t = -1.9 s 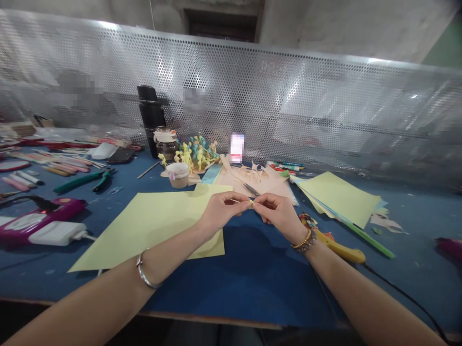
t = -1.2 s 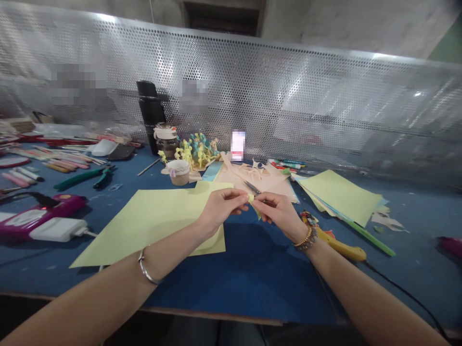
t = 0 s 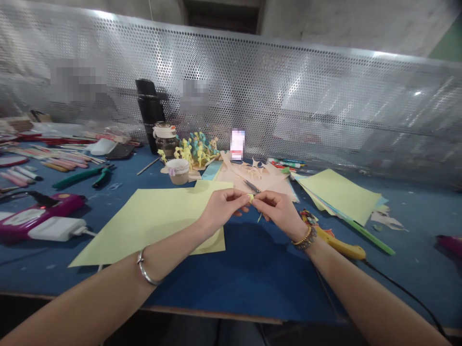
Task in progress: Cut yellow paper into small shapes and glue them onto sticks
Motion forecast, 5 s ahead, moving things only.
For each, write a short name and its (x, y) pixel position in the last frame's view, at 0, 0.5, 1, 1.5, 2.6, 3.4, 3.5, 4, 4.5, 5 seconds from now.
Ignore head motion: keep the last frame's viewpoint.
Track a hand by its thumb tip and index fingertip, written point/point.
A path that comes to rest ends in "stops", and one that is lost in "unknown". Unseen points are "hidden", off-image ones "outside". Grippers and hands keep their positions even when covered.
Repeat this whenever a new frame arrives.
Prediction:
yellow paper strip: (251, 198) (256, 205) (249, 199) (248, 189) (248, 189) (251, 202) (254, 204) (251, 199) stops

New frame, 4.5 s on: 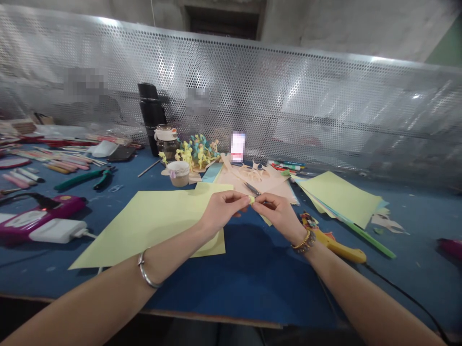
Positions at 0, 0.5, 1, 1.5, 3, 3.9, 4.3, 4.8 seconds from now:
right hand: (252, 204)/(253, 209) (252, 204)/(252, 208) (251, 206)/(251, 209) (257, 196)/(253, 206) (253, 202)/(253, 206) (255, 200)/(255, 204) (253, 202)/(254, 206) (254, 202)/(252, 199)

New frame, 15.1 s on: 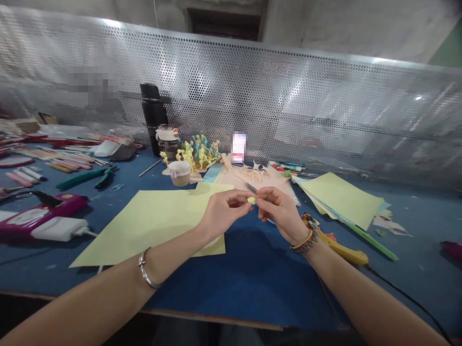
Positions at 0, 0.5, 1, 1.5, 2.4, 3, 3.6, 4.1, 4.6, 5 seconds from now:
right hand: (256, 200)/(257, 194) (255, 202)/(256, 194) (255, 203)/(258, 193) (256, 200)/(256, 195) (256, 203)/(256, 195) (255, 201)/(252, 200) (256, 200)/(253, 203) (254, 203)/(253, 205) (256, 205)/(255, 208) (256, 206)/(256, 209)

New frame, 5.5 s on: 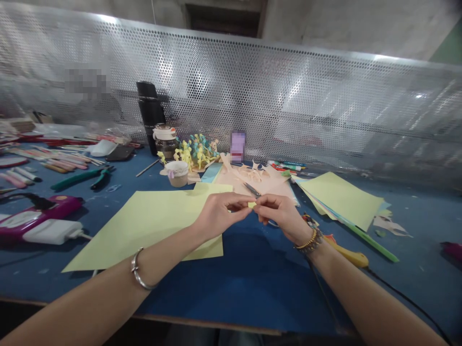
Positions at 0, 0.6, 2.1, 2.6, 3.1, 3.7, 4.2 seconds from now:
right hand: (253, 209)/(254, 210) (253, 210)/(254, 212) (255, 206)/(253, 208) (279, 187)/(276, 195) (281, 183)/(279, 189) stops

